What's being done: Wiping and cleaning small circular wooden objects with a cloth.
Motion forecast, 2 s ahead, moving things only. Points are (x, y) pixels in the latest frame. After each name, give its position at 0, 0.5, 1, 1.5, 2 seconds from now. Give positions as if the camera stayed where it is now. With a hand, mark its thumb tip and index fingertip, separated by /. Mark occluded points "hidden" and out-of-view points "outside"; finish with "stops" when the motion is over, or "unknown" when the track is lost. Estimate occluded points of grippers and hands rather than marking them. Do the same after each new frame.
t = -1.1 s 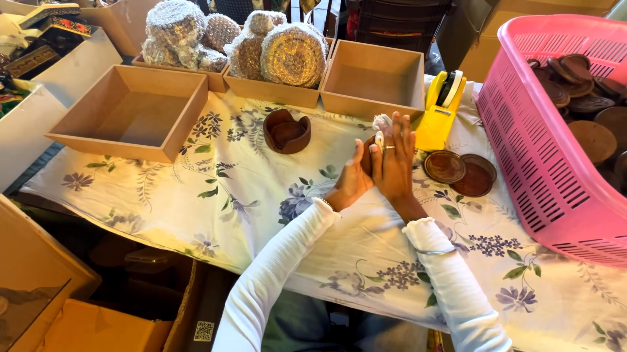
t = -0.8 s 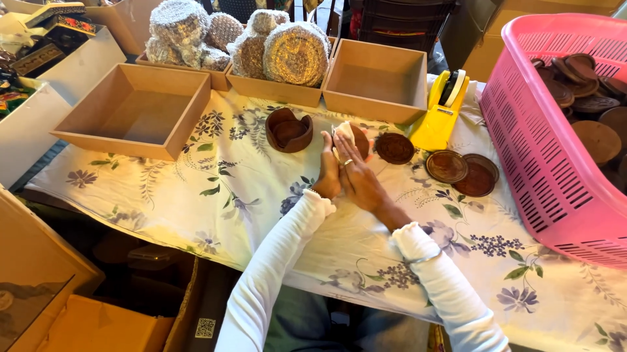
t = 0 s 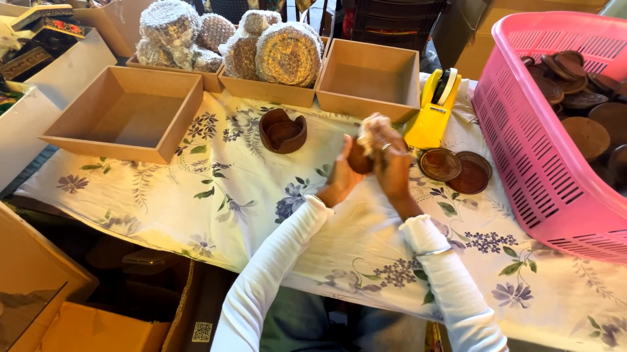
round brown wooden coaster: (361, 156) (361, 137) (346, 134) (351, 132) (358, 149)
small whitish wiping cloth: (373, 131) (352, 145) (341, 147) (342, 148) (353, 142)
left hand: (342, 134)/(368, 131) (336, 130)/(361, 121) (324, 128)/(353, 123) (332, 129)/(359, 129) (343, 136)/(362, 132)
right hand: (376, 144)/(371, 125) (360, 151)/(354, 136) (343, 160)/(341, 145) (348, 160)/(347, 145) (361, 150)/(360, 139)

